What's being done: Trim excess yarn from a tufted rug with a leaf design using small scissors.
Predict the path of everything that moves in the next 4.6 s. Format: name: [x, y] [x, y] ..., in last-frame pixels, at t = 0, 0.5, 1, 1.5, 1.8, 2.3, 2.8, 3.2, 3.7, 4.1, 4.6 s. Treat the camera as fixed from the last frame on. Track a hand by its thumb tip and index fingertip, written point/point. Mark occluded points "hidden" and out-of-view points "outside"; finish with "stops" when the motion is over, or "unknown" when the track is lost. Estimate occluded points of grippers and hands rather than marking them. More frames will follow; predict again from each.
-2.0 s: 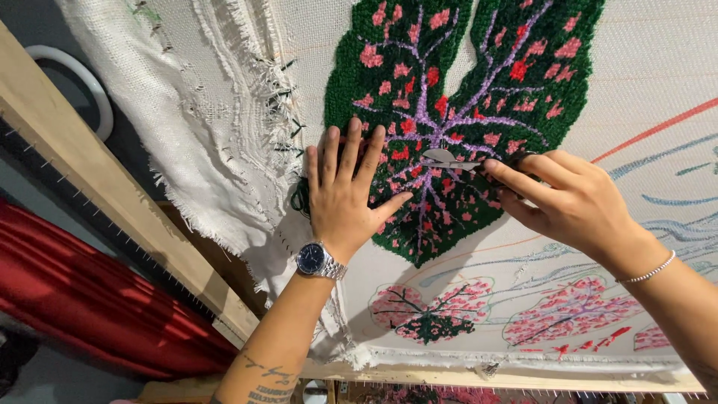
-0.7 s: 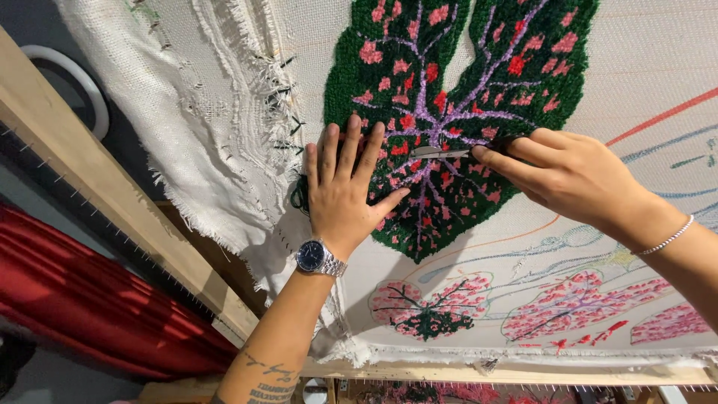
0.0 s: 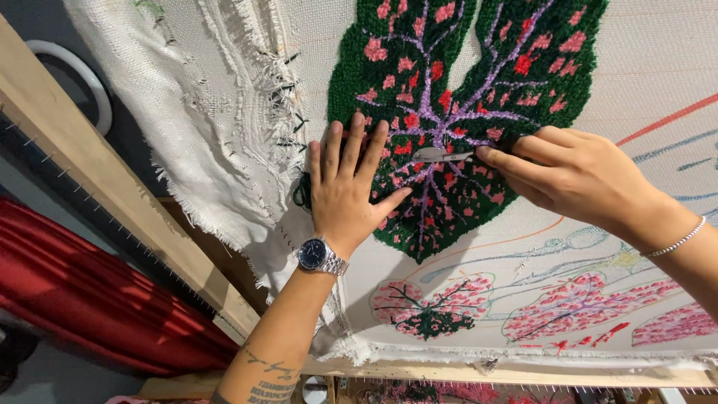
small duckbill scissors: [460, 157] [460, 154] [457, 153] [451, 155] [437, 155] [434, 156] [432, 158] [429, 160] [427, 163] [430, 164] [456, 158]
right hand: [510, 176]/[480, 148] [509, 173]/[478, 145] [504, 175]/[473, 149] [502, 181]/[468, 151] [480, 180]/[450, 150] [483, 180]/[451, 149] [477, 180]/[446, 153] [471, 179]/[445, 154] [469, 182]/[446, 159] [469, 181]/[449, 157] [497, 178]/[473, 152]

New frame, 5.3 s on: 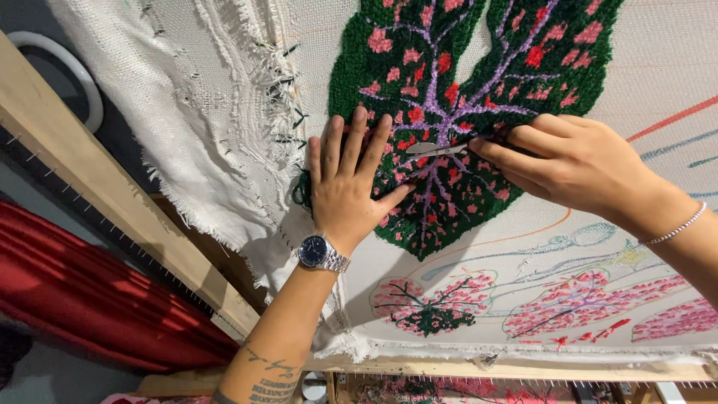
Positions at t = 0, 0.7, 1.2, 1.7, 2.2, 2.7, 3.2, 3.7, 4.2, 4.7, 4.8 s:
small duckbill scissors: [455, 149] [456, 150] [453, 154] [450, 151] [448, 152] [444, 153] [439, 154] [436, 157] [435, 159] [431, 156] [429, 156]
right hand: [503, 169]/[474, 143] [506, 168]/[474, 142] [501, 169]/[472, 144] [503, 167]/[468, 143] [510, 164]/[468, 143] [509, 163]/[459, 142] [496, 164]/[454, 144] [496, 171]/[455, 147] [490, 179]/[449, 153] [486, 177]/[449, 151] [479, 165]/[444, 147]

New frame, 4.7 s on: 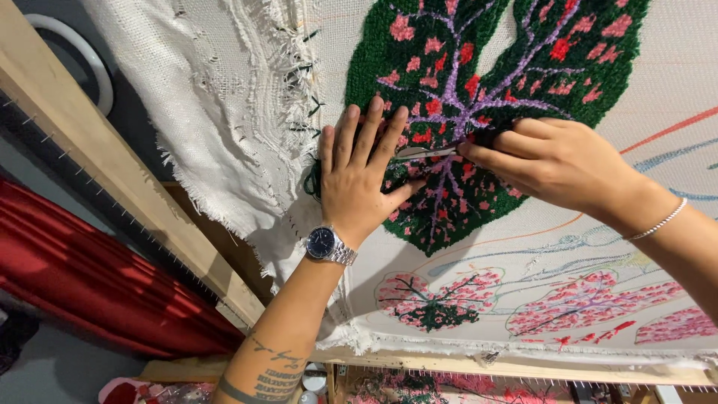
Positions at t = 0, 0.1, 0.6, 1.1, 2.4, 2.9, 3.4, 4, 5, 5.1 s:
small duckbill scissors: [445, 151] [443, 152] [435, 157] [429, 158] [434, 161] [439, 170] [475, 203] [471, 196] [445, 163] [440, 160]
left hand: [423, 181]/[403, 114] [420, 184]/[401, 113] [404, 196]/[385, 119] [400, 198]/[383, 118] [402, 198]/[384, 120] [399, 191]/[385, 123] [375, 166]/[378, 137] [412, 219]/[410, 201] [368, 173]/[369, 119] [368, 173]/[369, 119]
right hand: [500, 175]/[464, 147] [494, 162]/[460, 143] [481, 171]/[454, 148] [471, 174]/[445, 150] [481, 177]/[449, 153] [484, 185]/[457, 160] [491, 244]/[494, 214] [495, 237]/[498, 201] [475, 193]/[465, 163] [470, 191]/[459, 161]

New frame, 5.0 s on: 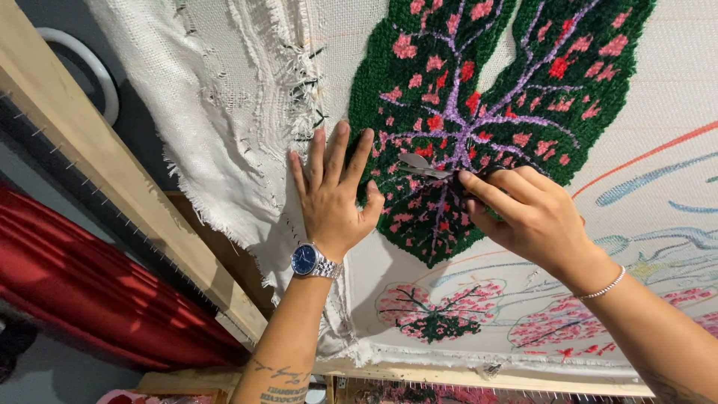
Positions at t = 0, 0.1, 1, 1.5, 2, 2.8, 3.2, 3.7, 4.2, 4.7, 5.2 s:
right hand: [472, 203]/[461, 175] [467, 201]/[456, 172] [461, 209]/[455, 186] [457, 207]/[451, 186] [456, 206]/[453, 182] [457, 198]/[448, 176] [458, 197]/[453, 171] [461, 196]/[454, 170] [464, 195]/[458, 171] [460, 192]/[456, 167] [459, 192]/[456, 167]

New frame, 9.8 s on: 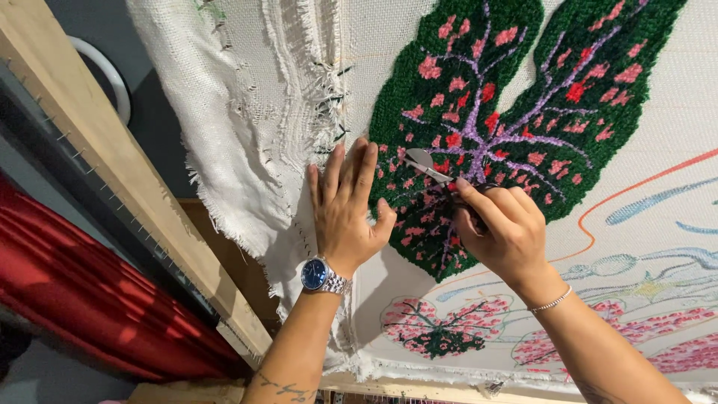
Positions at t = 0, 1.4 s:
small duckbill scissors: [443, 177] [485, 267]
left hand: [382, 201]/[370, 145] [450, 259]/[460, 220]
right hand: [465, 205]/[459, 180] [491, 300]/[495, 273]

